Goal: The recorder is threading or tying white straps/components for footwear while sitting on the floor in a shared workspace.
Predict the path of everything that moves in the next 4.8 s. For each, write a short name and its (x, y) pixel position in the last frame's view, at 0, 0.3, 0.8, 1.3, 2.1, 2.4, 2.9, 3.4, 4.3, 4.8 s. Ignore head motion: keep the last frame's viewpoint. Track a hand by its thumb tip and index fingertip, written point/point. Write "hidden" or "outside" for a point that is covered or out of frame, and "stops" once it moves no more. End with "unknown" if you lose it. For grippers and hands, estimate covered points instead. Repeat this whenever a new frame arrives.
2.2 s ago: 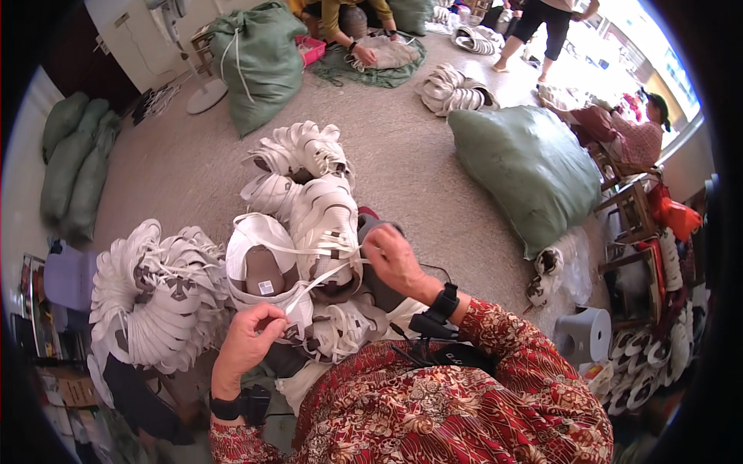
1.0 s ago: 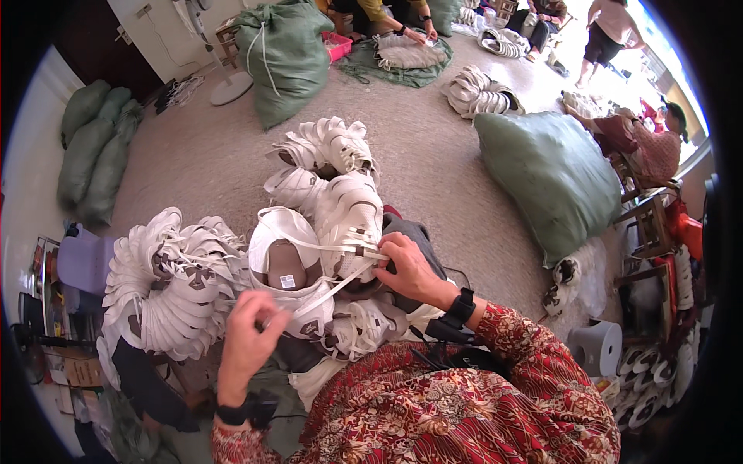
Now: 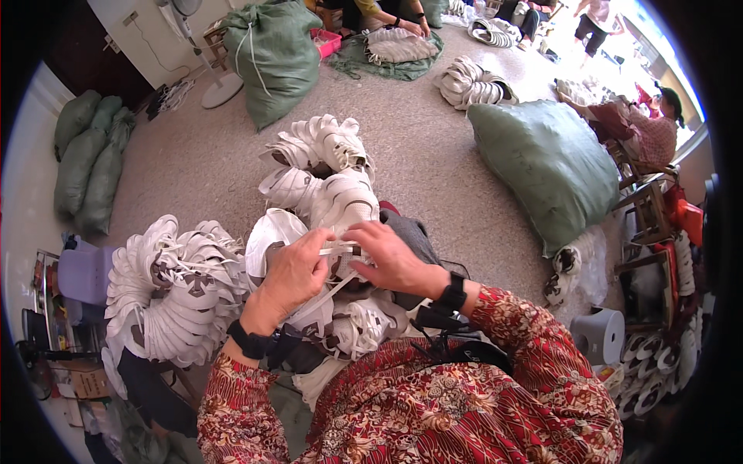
white shoelace: (338, 248) (344, 231) (391, 230) (367, 225) (375, 228) (382, 254) (377, 261) (369, 285) (373, 248) (359, 255)
left hand: (324, 256)/(332, 238) (315, 253)/(326, 236) (321, 247)/(325, 245) (333, 244)/(333, 244) (334, 258)/(332, 252) (337, 260)/(331, 253) (335, 251)/(331, 240) (364, 269)/(362, 261) (263, 262)/(266, 249) (371, 271)/(368, 266)
right hand: (355, 259)/(351, 242) (358, 228)/(356, 224) (436, 213)/(428, 218) (397, 242)/(389, 235) (342, 251)/(341, 259) (433, 261)/(436, 266) (417, 258)/(417, 252) (384, 297)/(384, 297) (504, 206)/(496, 217) (391, 265)/(390, 263)

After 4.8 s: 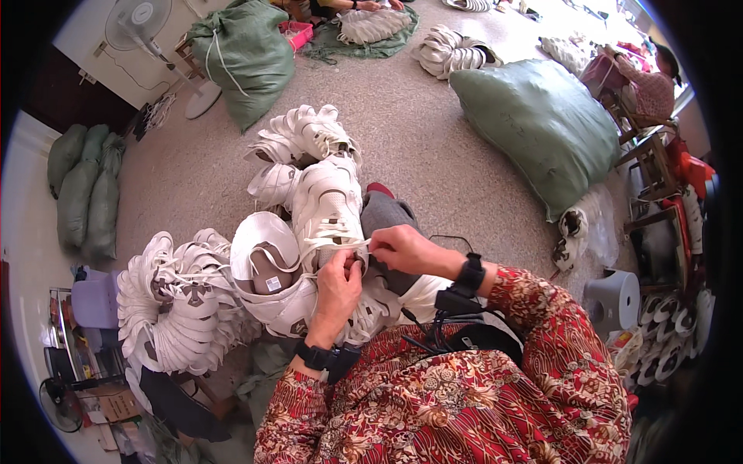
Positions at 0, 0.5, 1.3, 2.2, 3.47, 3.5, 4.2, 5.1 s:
white shoelace: (342, 245) (342, 244) (344, 245) (336, 265) (307, 228) (311, 226) (331, 239) (346, 226)
left hand: (357, 260)/(354, 255) (356, 261)/(356, 252) (357, 256)/(358, 250) (317, 281)/(316, 284) (275, 264)/(275, 248) (278, 263)/(279, 249) (309, 245)/(308, 244) (316, 253)/(313, 251)
right hand: (376, 251)/(375, 250) (370, 253)/(371, 251) (376, 251)/(376, 247) (367, 262)/(368, 250) (336, 219)/(333, 218) (347, 210)/(343, 211) (369, 239)/(362, 235) (331, 250)/(322, 253)

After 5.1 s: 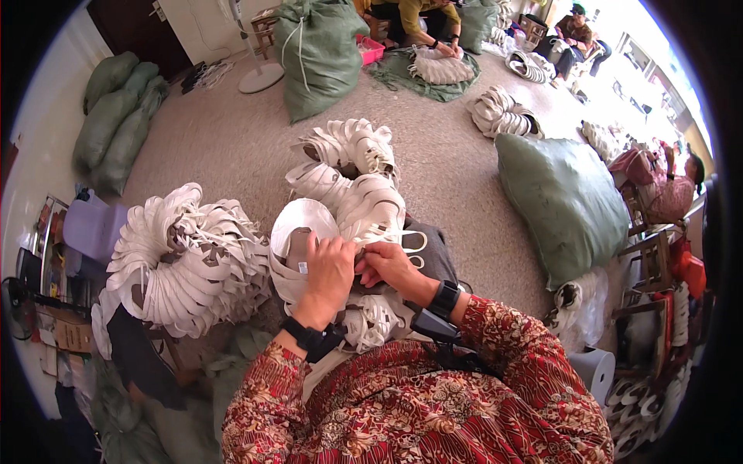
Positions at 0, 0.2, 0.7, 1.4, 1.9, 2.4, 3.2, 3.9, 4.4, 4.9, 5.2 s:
white shoelace: (389, 237) (387, 238) (391, 272) (380, 271) (377, 256) (376, 252) (391, 262) (379, 262) stops
left hand: (355, 252)/(351, 249) (359, 263)/(352, 255) (359, 254)/(351, 248) (353, 249)/(353, 245) (362, 240)/(359, 237) (360, 237)/(359, 234) (364, 251)/(362, 240) (354, 255)/(352, 236) (354, 246)/(354, 238) (357, 241)/(357, 240) (356, 236)/(360, 232)
right hand: (367, 254)/(356, 254) (367, 254)/(360, 260) (439, 301)/(439, 304) (371, 244)/(370, 240) (387, 240)/(385, 234) (393, 265)/(391, 262) (422, 276)/(428, 285) (417, 278)/(409, 274) (433, 284)/(420, 283) (422, 295)/(413, 293) (413, 287)/(409, 284)

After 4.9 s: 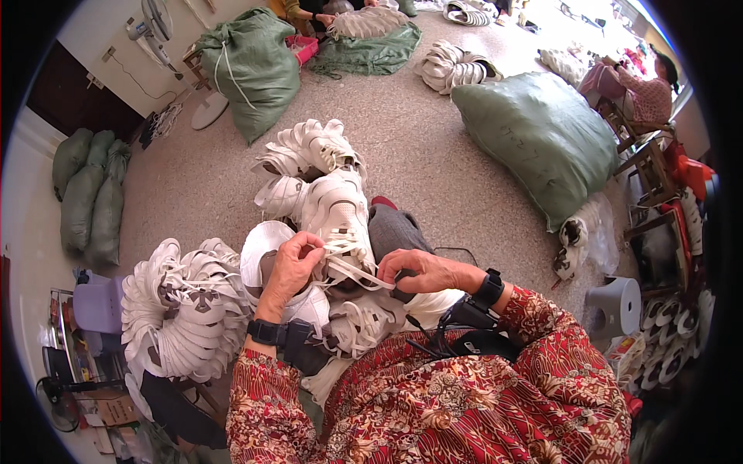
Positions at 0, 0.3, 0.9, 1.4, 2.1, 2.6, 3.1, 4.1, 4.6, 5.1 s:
white shoelace: (351, 267) (350, 264) (351, 263) (350, 261) (347, 264) (347, 264) (343, 260) (348, 258) (341, 257) (333, 253)
left hand: (322, 250)/(322, 249) (319, 247)/(322, 241) (319, 247)/(319, 238) (315, 251)/(312, 244) (321, 258)/(318, 260) (310, 258)/(312, 250) (306, 251)/(303, 247) (342, 283)/(340, 282) (324, 278)/(311, 271) (308, 270)/(303, 271)
right hand: (401, 286)/(391, 287) (389, 281)/(385, 278) (390, 278)/(389, 274) (390, 276)/(387, 270) (388, 275)/(384, 270) (389, 280)/(386, 276) (388, 280)/(385, 275) (374, 275)/(382, 263) (373, 270)/(374, 262) (376, 264)/(371, 243)

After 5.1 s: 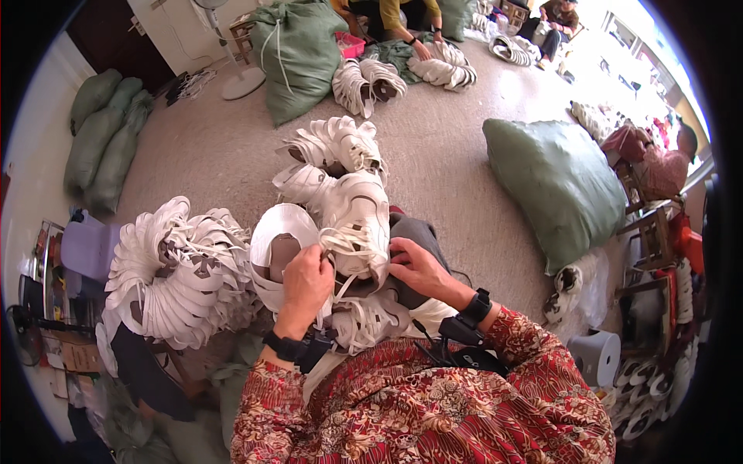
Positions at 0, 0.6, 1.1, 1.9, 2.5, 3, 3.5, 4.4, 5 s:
white shoelace: (352, 247) (313, 249) hidden hidden hidden hidden hidden hidden hidden
white shoe upper: (356, 235) (327, 225) (285, 241) hidden hidden hidden hidden hidden hidden
stack of white shoe uppers: (354, 193) (354, 193) (357, 222) (339, 227) (329, 172) (373, 236) (380, 234) (374, 260) (369, 249)
stack of laced white shoe uppers: (283, 255) (282, 267) (284, 258) (265, 258) (189, 351) (269, 316) stops
left hand: (323, 258)/(318, 258) (331, 298)/(326, 299) (336, 267)/(332, 243) (312, 273)/(298, 258) (293, 326)/(280, 307) (325, 299)/(315, 275) (337, 243)/(330, 223) (345, 259)/(341, 252) (331, 239)/(330, 233)
right hand: (390, 267)/(388, 246) (319, 189)/(314, 193) (376, 198)/(371, 195) (371, 213)/(370, 223) (424, 129)/(406, 111) (426, 214)/(416, 211) (415, 234)/(418, 211) (399, 267)/(393, 241) (388, 215)/(384, 214)

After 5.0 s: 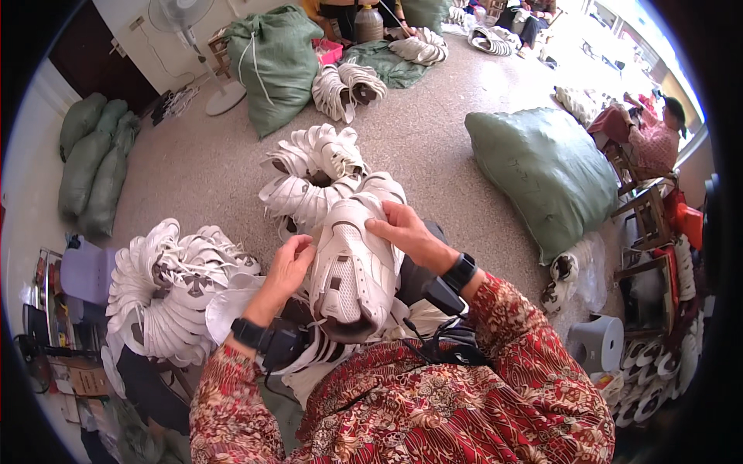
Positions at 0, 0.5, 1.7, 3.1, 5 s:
stack of white shoe uppers: (358, 255) (364, 249) (368, 242) (369, 270) (366, 239)
stack of laced white shoe uppers: (246, 316) (256, 309) (271, 300) stops
white shoelace: hidden hidden hidden (474, 278) (379, 258)
left hand: (318, 249)/(318, 243) (314, 297)/(317, 259) (381, 320)/(381, 275) (389, 325)/(400, 327) (385, 288)/(377, 260)
right hand: (370, 223)/(367, 221) (395, 216)/(394, 222) (413, 302)/(412, 302) (533, 248)/(520, 254) (393, 258)/(392, 262)

